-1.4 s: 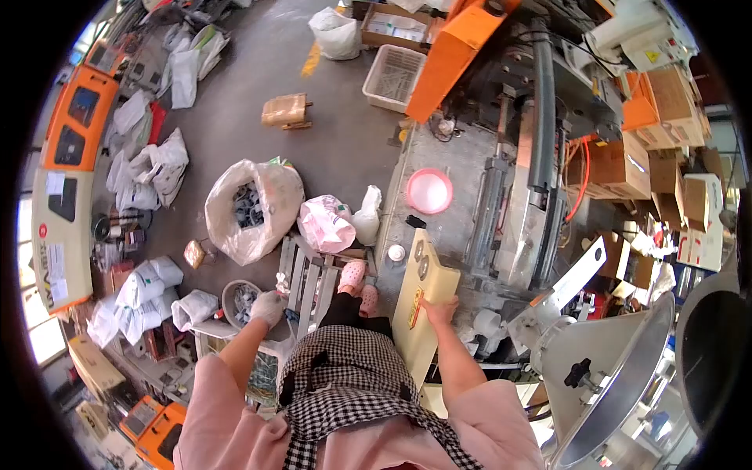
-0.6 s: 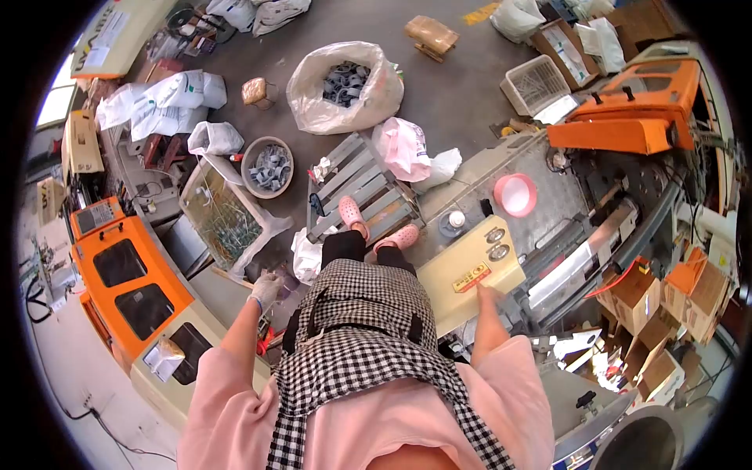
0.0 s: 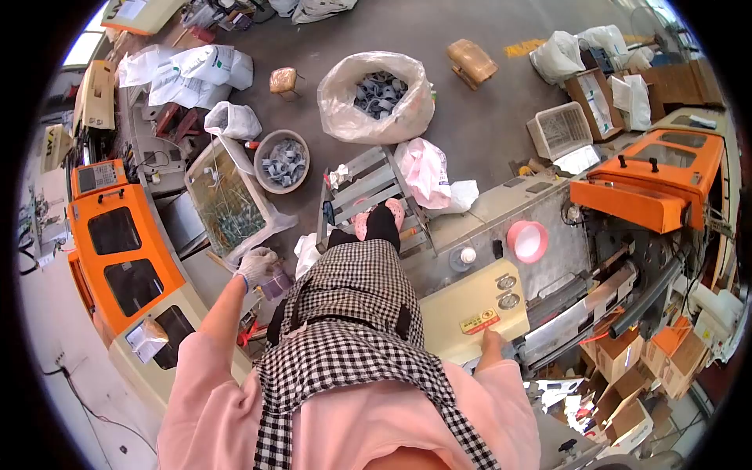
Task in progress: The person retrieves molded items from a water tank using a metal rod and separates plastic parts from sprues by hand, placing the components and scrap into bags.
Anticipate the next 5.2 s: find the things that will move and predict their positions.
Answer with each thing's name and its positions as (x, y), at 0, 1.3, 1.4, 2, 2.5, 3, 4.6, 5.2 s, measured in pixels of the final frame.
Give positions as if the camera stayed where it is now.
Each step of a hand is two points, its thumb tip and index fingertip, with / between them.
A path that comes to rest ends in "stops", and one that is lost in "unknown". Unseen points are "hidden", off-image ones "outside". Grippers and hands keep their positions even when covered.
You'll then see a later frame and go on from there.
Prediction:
left hand: (275, 253)/(275, 258) (287, 228)/(289, 230) (283, 250)/(286, 252) (326, 236)/(325, 238) (298, 194)/(296, 190) (273, 186)/(271, 184) (251, 94)/(253, 93) (242, 79)/(244, 77)
right hand: (484, 328)/(493, 335) (435, 224)/(443, 222) (419, 204)/(426, 201) (394, 145)/(398, 147) (385, 125)/(392, 122) (305, 102)/(309, 99) (191, 130)/(191, 129) (205, 140)/(204, 143)

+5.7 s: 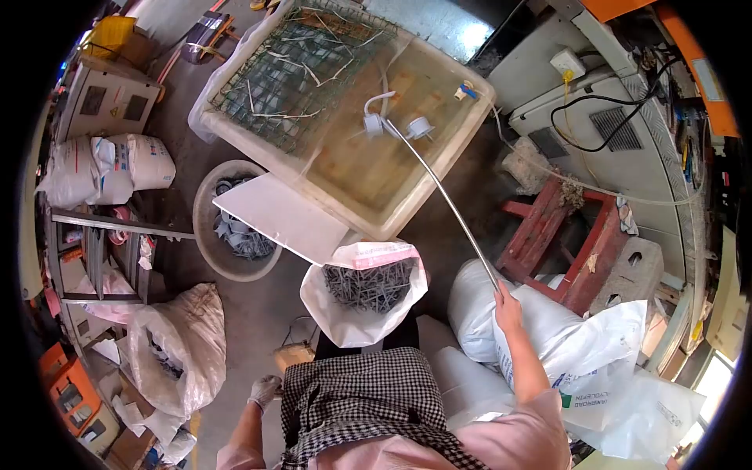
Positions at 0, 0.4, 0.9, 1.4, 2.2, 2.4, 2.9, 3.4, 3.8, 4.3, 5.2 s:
long metal rod: (449, 200) (438, 196) (413, 181) (361, 160) (466, 230) (468, 232) (468, 222) (431, 194) (434, 206) (400, 193) (398, 201)
gray molded ring with handle: (372, 122) (367, 124) (344, 128) hidden hidden hidden hidden hidden hidden hidden hidden
gray molded ring with handle: (418, 127) (418, 127) (418, 127) (418, 127) (407, 139) (408, 140) (403, 137) (370, 125) (352, 122) (342, 116) (354, 119)
right hand: (494, 292)/(497, 277) (490, 271)/(491, 259) (463, 238)/(464, 227) (390, 195)/(392, 189) (501, 325)/(504, 314) (504, 324)/(507, 312) (507, 299)/(510, 289) (478, 258)/(479, 248) (483, 285)/(485, 275) (442, 261)/(444, 251) (443, 273)/(445, 261)

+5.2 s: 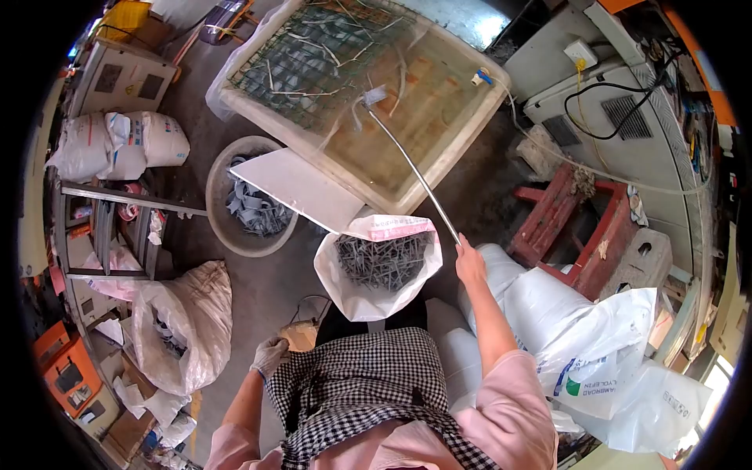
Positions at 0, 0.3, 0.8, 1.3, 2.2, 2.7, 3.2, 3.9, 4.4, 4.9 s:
long metal rod: (417, 173) (425, 163) (431, 155) (406, 141) (403, 143) (369, 149) (358, 144) (426, 174) (375, 145) (373, 132)
gray molded ring with handle: (374, 96) (377, 91) (379, 89) (364, 83) hidden hidden hidden hidden hidden hidden
left hand: (286, 340)/(288, 343) (286, 340)/(289, 341) (289, 337)/(292, 339) (298, 337)/(301, 338) (304, 327)/(307, 329) (306, 333)/(308, 334) (302, 338)/(305, 339) (282, 331)/(286, 334) (276, 333)/(279, 332) (225, 326)/(227, 328)
right hand: (460, 245)/(462, 234) (459, 233)/(462, 223) (462, 228)/(464, 219) (438, 195)/(438, 187) (437, 189)/(437, 181) (411, 185)/(412, 180) (382, 172)/(382, 167) (487, 267)/(489, 251) (432, 218)/(436, 204) (369, 278)/(386, 284)

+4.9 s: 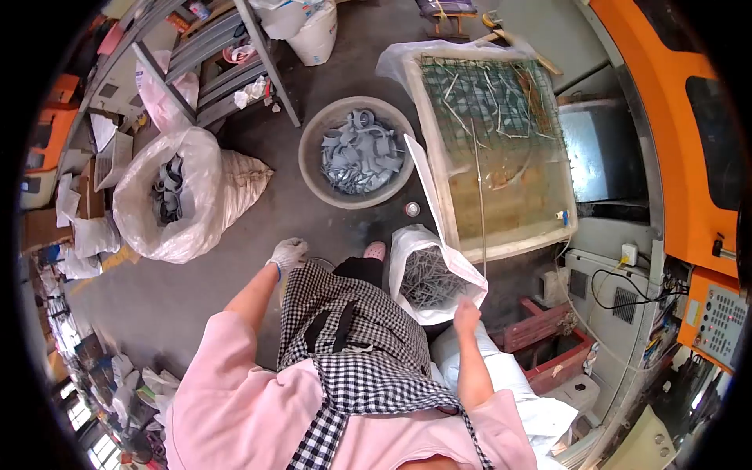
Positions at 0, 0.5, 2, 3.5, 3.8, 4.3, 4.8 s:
left hand: (308, 245)/(307, 249) (216, 276)/(255, 262) (304, 168)/(304, 164) (315, 130)/(325, 129) (323, 134)/(332, 130) (319, 127)/(330, 130) (316, 128)/(325, 130)
right hand: (462, 296)/(463, 306) (445, 300)/(443, 298) (320, 278)/(321, 281) (359, 170)/(367, 162) (364, 174)/(373, 165) (360, 171)/(371, 162) (364, 177)/(377, 170)

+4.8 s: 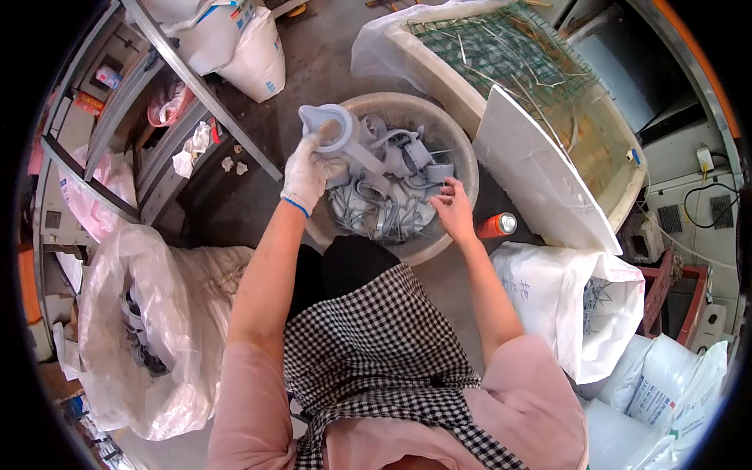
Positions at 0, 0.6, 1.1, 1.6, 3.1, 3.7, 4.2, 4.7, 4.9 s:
gray molded ring with spout and handle: (335, 132) (324, 129) (87, 279) hidden hidden hidden hidden hidden hidden
left hand: (314, 134)/(330, 135) (301, 136)/(327, 131) (93, 295)/(95, 278) (145, 228)/(146, 215) (421, 148)/(412, 137) (422, 145)/(413, 137) (415, 143)/(405, 132) (340, 162)/(313, 147) (332, 171)/(313, 160)
right hand: (430, 200)/(445, 179) (489, 168)/(439, 151) (492, 200)/(483, 199) (544, 230)/(546, 221) (561, 208)/(561, 210) (560, 209)/(560, 212) (571, 192)/(573, 194) (569, 94)/(574, 76) (448, 94)/(449, 75)

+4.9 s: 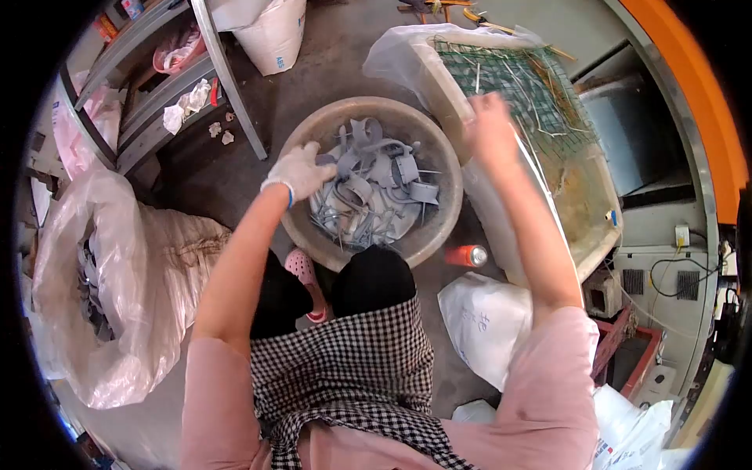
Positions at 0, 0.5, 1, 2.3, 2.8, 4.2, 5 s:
gray molded ring with handle and sprue: (423, 194) (408, 183) (391, 128) (395, 166) (381, 116) hidden hidden
gray molded ring with handle and sprue: hidden hidden hidden hidden (429, 193) (410, 178) (399, 179)
left hand: (333, 169)/(314, 152) (327, 156)/(314, 134) (366, 156)/(352, 111) (351, 162)/(353, 152) (367, 140)/(367, 141) (353, 188)/(358, 143) (370, 191)/(361, 183)
right hand: (468, 124)/(474, 107) (396, 174)/(417, 159) (395, 159)/(415, 131) (393, 162)/(401, 143) (353, 183)/(371, 165) (429, 172)/(416, 162) (402, 167)/(403, 154)

